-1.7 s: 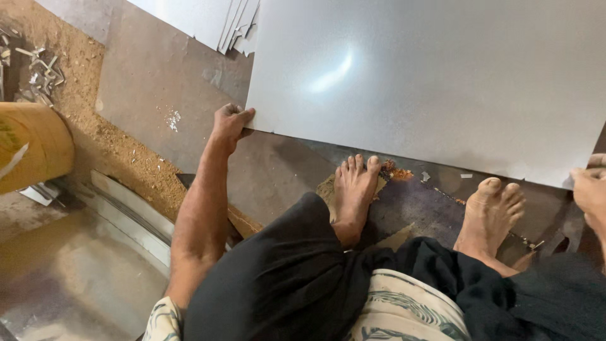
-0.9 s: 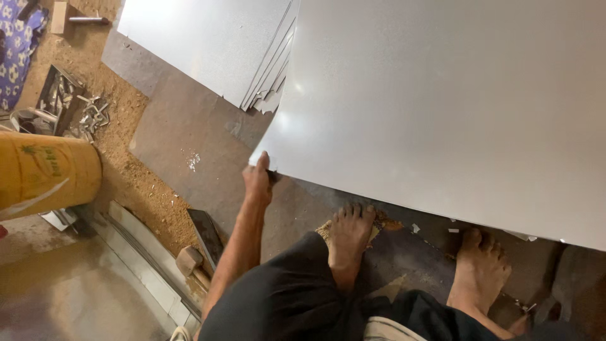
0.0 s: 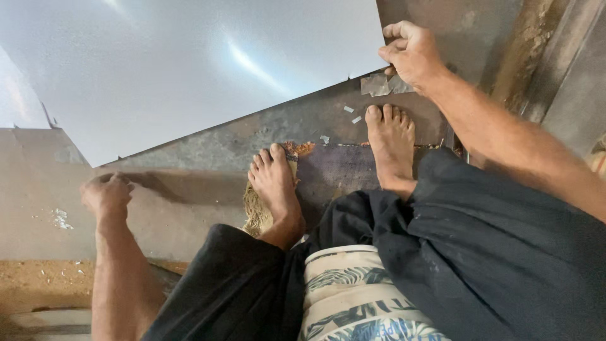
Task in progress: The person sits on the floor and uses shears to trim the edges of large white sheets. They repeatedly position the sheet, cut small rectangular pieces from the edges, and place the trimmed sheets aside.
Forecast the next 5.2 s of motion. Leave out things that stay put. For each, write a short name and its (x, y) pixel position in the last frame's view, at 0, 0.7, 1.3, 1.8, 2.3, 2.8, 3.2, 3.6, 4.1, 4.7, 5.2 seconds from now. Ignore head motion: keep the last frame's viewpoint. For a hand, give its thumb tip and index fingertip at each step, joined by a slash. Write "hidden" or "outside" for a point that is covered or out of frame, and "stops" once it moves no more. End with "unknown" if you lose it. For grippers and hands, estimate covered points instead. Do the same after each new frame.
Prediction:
large white metal sheet: (189, 57) (204, 70) (208, 76) (211, 74) (209, 90) (222, 102) (224, 100) (220, 103) (220, 108) (217, 93) (219, 82)
notched metal template: (383, 85) (383, 85) (391, 84) (395, 82) (428, 50) (382, 63) (390, 61) (388, 59) (378, 69) (388, 62) (395, 56)
left hand: (112, 168)/(116, 167) (342, 91)/(345, 93) (337, 87)/(345, 92) (334, 78)/(343, 79) (345, 83)/(351, 80) (350, 84)/(359, 80) (346, 81)/(356, 76) (349, 80)/(354, 76) (353, 81)/(357, 77) (346, 78)/(351, 75) (340, 81)/(345, 81)
right hand: (380, 55)/(380, 39) (375, 78)/(375, 45) (382, 104)/(376, 81) (394, 88)/(402, 64) (414, 63)/(419, 62) (404, 70)/(409, 69) (405, 45)/(411, 39) (394, 50)/(403, 57) (391, 73)/(385, 65) (380, 112)/(380, 110) (431, 68)/(434, 41)

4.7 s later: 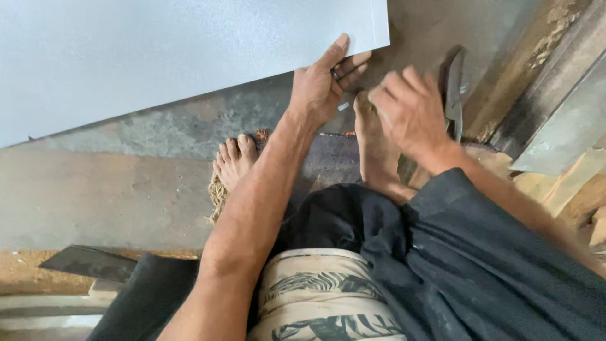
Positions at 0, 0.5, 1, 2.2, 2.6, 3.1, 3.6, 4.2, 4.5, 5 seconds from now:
large white metal sheet: (166, 47) (167, 32) (168, 22) (174, 31) (173, 30) (171, 34) (169, 29) (169, 32) (173, 34) (177, 25)
notched metal template: (405, 56) (414, 64) stops
small grey metal marking gauge: hidden hidden (417, 16) (492, 9) (403, 39) (403, 37) (479, 12) hidden hidden hidden
left hand: (341, 42)/(346, 37) (333, 44)/(339, 44) (327, 42)/(331, 36) (369, 23)/(367, 30) (363, 30)/(366, 48) (367, 29)/(368, 47) (364, 31)/(361, 39) (358, 37)/(365, 35) (359, 36)/(368, 37) (327, 40)/(359, 40)
right hand: (380, 95)/(380, 92) (448, 41)/(463, 6) (418, 28)/(426, 9) (485, 3)/outside (401, 41)/(414, 37) (402, 33)/(417, 29) (464, 9)/outside (405, 35)/(412, 12) (405, 41)/(413, 13) (413, 5)/(418, 8)

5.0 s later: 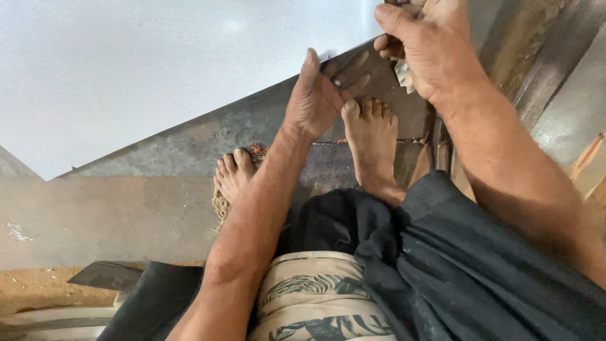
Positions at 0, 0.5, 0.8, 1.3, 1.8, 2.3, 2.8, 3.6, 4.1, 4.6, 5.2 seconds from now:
large white metal sheet: (166, 59) (167, 61) (173, 64) (165, 66) (166, 65) (172, 66) (184, 50) (183, 46) (183, 50) (184, 48) (180, 100)
long-handled metal shears: (440, 137) (440, 137) (440, 137) (440, 137) (440, 137) (440, 137) (448, 124) (413, 58) (410, 62) (410, 65) (425, 99)
left hand: (308, 54)/(341, 50) (327, 55)/(341, 55) (323, 56)/(335, 61) (319, 63)/(338, 66) (317, 49)/(325, 54) (331, 61)/(340, 57) (350, 33)/(362, 31) (365, 13)/(375, 12) (369, 13)/(379, 13) (369, 10)/(379, 13) (281, 90)/(291, 92)
right hand: (384, 13)/(389, 15) (389, 25)/(388, 22) (384, 43)/(383, 29) (380, 36)/(382, 38) (383, 30)/(378, 30) (421, 126)/(458, 99) (443, 177)/(449, 171) (404, 131)/(398, 92) (404, 125)/(394, 97) (402, 123)/(401, 92) (486, 138)/(467, 104)

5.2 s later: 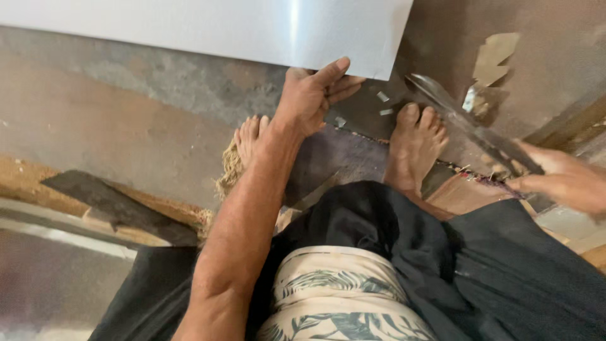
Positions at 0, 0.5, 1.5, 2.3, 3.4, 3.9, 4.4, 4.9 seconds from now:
large white metal sheet: (227, 27) (327, 53) (335, 62) outside outside hidden outside outside
long-handled metal shears: (473, 128) (440, 83) (436, 84) (440, 144) (457, 149) stops
left hand: (341, 62)/(348, 67) (335, 72)/(341, 70) (336, 73)/(339, 76) (399, 47)/(375, 26) (247, 41)/outside outside outside (490, 35)/(507, 3)
right hand: (507, 186)/(503, 146) (506, 123)/(467, 83) (495, 107)/(486, 93) (446, 180)/(454, 158) outside unknown

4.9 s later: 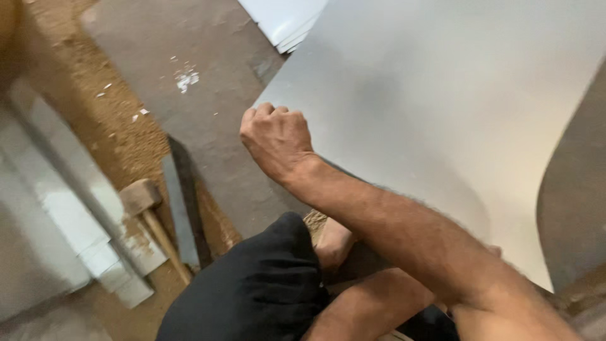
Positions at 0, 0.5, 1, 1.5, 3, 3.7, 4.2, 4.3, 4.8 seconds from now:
large white metal sheet: (436, 104) (402, 124) (385, 129) (372, 143) (378, 127) (397, 139) (381, 130) (382, 134) (385, 139)
left hand: (493, 241)/(498, 232) (456, 200)/(457, 194) (417, 218)/(417, 225) (418, 224)/(420, 235) (238, 100)/(223, 88) (443, 240)/(446, 244) (437, 224)/(437, 227) (440, 225)/(439, 229) (447, 230)/(447, 233)
right hand: (262, 130)/(265, 127) (507, 174)/(512, 165) (472, 250)/(465, 235) (459, 243)/(460, 241) (458, 248)/(467, 239) (468, 238)/(470, 242) unknown

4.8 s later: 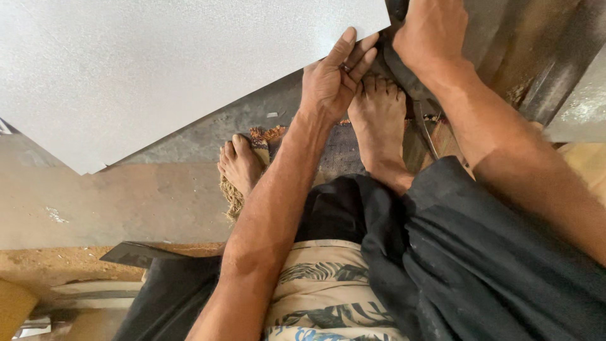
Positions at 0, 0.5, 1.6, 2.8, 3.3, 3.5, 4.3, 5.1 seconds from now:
large white metal sheet: (170, 59) (174, 51) (193, 63) (189, 54) (191, 59) (187, 55) (179, 52) (186, 61)
small grey metal marking gauge: hidden outside (432, 13) (416, 12) (420, 6) outside hidden hidden
left hand: (345, 39)/(356, 33) (349, 34)/(361, 34) (379, 8)/(390, 18) (383, 3)/(390, 20) (385, 1)/(392, 21) (380, 5)/(388, 22) (356, 21)/(364, 17) (363, 20)/(376, 14)
right hand: (412, 17)/outside outside (439, 16)/(445, 11) (412, 14)/(426, 17) (417, 2)/(433, 4) outside outside outside

